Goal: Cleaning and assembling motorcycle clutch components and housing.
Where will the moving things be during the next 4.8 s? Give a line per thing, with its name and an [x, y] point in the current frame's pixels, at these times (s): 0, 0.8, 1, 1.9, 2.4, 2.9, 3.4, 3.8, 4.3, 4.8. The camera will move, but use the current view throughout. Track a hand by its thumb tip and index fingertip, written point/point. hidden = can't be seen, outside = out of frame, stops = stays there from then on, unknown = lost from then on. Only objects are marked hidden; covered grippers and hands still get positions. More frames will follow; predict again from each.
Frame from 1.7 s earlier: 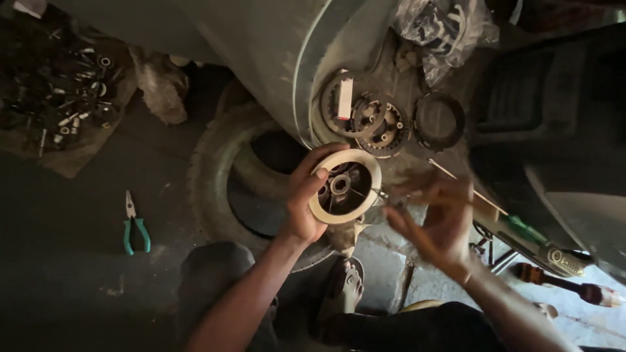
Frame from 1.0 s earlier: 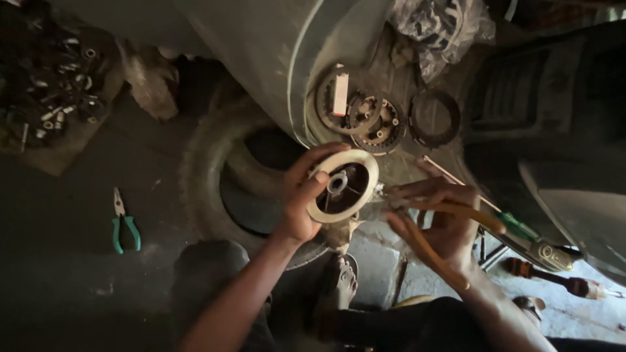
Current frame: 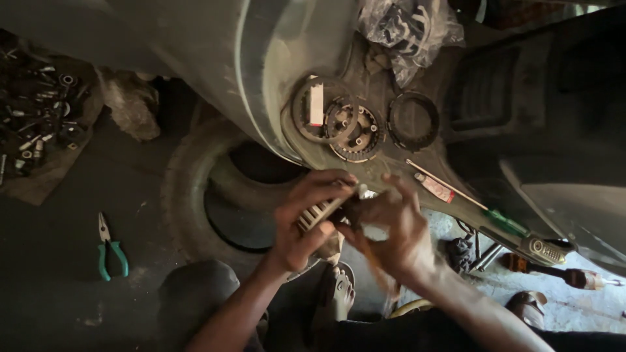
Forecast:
round metal clutch hub: [329, 208] [320, 207] [328, 212] [337, 214] [333, 205] [340, 210] [346, 212] [342, 210] [343, 216] [342, 217]
orange-handled pliers: [378, 256] [444, 248] [423, 272] [409, 240] [397, 244] [411, 248] [384, 242] [428, 239] [406, 238] [386, 233]
left hand: [329, 225]/[347, 192] [285, 205]/[314, 173] [293, 208]/[322, 178] [311, 209]/[338, 181] [300, 188]/[326, 166] [297, 182]/[336, 169] [319, 199]/[348, 178] [309, 193]/[341, 175] [303, 187]/[347, 178] [304, 187]/[350, 178]
right hand: [341, 226]/[364, 205] [416, 245]/[451, 204] [386, 269]/[428, 245] [376, 241]/[402, 212] [362, 237]/[382, 238] [370, 233]/[395, 225] [356, 226]/[387, 239] [394, 227]/[448, 199] [365, 232]/[399, 210] [352, 235]/[383, 214]

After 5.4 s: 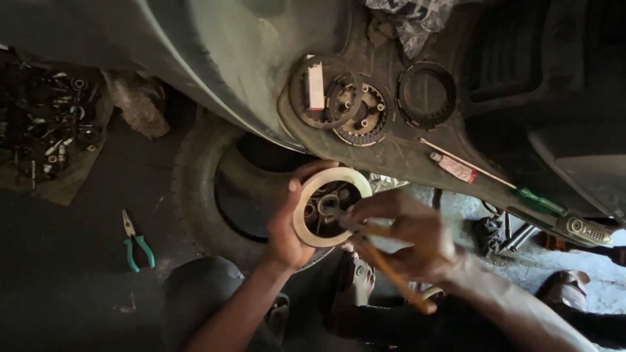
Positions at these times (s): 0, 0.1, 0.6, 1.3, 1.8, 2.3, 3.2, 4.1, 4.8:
round metal clutch hub: [332, 206] [335, 208] [335, 209] [330, 198] [331, 198] [328, 202] [314, 208] [316, 200] [295, 186]
orange-handled pliers: [386, 249] [372, 266] [355, 270] [361, 248] [362, 248] [360, 222] [373, 262] [377, 255] [477, 179]
left hand: [291, 181]/[331, 165] [293, 182]/[333, 165] [298, 185]/[337, 169] [304, 180]/[334, 159] [312, 184]/[339, 163] [309, 199]/[340, 171] [250, 191]/[302, 164] [263, 192]/[309, 159] [264, 181]/[287, 148]
right hand: [353, 237]/[379, 230] [341, 241]/[353, 235] [336, 242]/[354, 249] [328, 230]/[339, 209] [335, 236]/[338, 215] [337, 230]/[349, 200] [335, 253]/[363, 242] [336, 244]/[356, 237] [440, 198]/[439, 181]

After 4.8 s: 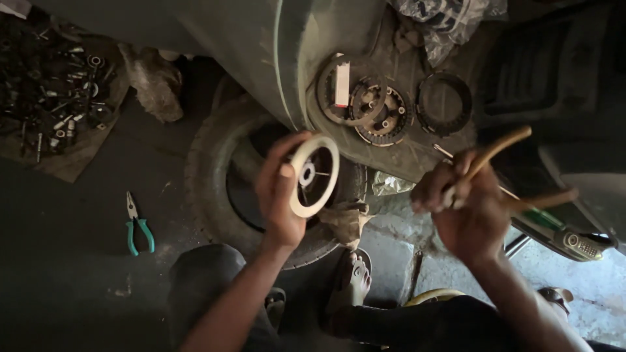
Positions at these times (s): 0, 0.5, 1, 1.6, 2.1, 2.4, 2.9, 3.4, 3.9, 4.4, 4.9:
round metal clutch hub: [313, 176] [358, 221] [349, 210] [330, 203] [333, 197] [337, 196] [340, 195] [342, 198] [333, 191] [334, 195] [328, 195]
orange-handled pliers: [494, 181] [376, 162] [346, 150] [322, 148] [316, 142] [315, 142] [313, 149] [313, 153] [298, 150] [298, 151] [292, 153]
small dirty brown rag: [345, 224] hidden hidden [355, 231] [377, 209] [374, 219] [349, 189] [348, 193] [343, 184] [339, 199] [332, 200]
left hand: [285, 168]/[307, 139] [334, 191]/[377, 186] [321, 186]/[355, 146] [299, 180]/[333, 148] [306, 177]/[331, 143] [311, 172]/[334, 142] [313, 173]/[343, 142] [317, 178]/[345, 144] [305, 174]/[330, 136] [300, 177]/[326, 141] [294, 178]/[320, 141]
right hand: [456, 197]/[456, 181] [373, 189]/[386, 146] [360, 207]/[358, 154] [361, 215]/[360, 199] [398, 220]/[397, 210] [379, 237]/[386, 232] [353, 210]/[355, 205] [341, 208]/[345, 202] [343, 203]/[346, 186] [339, 225]/[340, 216] [332, 232]/[330, 230]

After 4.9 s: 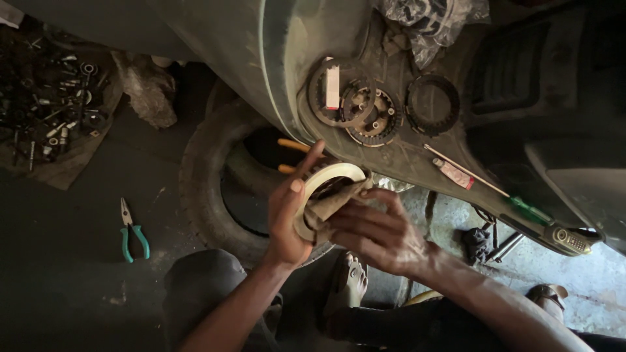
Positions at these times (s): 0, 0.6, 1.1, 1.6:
round metal clutch hub: [329, 199] [327, 197] [337, 189] [338, 182]
small dirty brown rag: [334, 204] [330, 200] [339, 201] [341, 194]
left hand: [296, 183]/[320, 146] [289, 177]/[319, 145] [305, 175]/[326, 141] [313, 173]/[326, 138]
right hand: [332, 236]/[331, 234] [333, 231]/[324, 225] [337, 236]/[329, 213] [339, 226]/[332, 221]

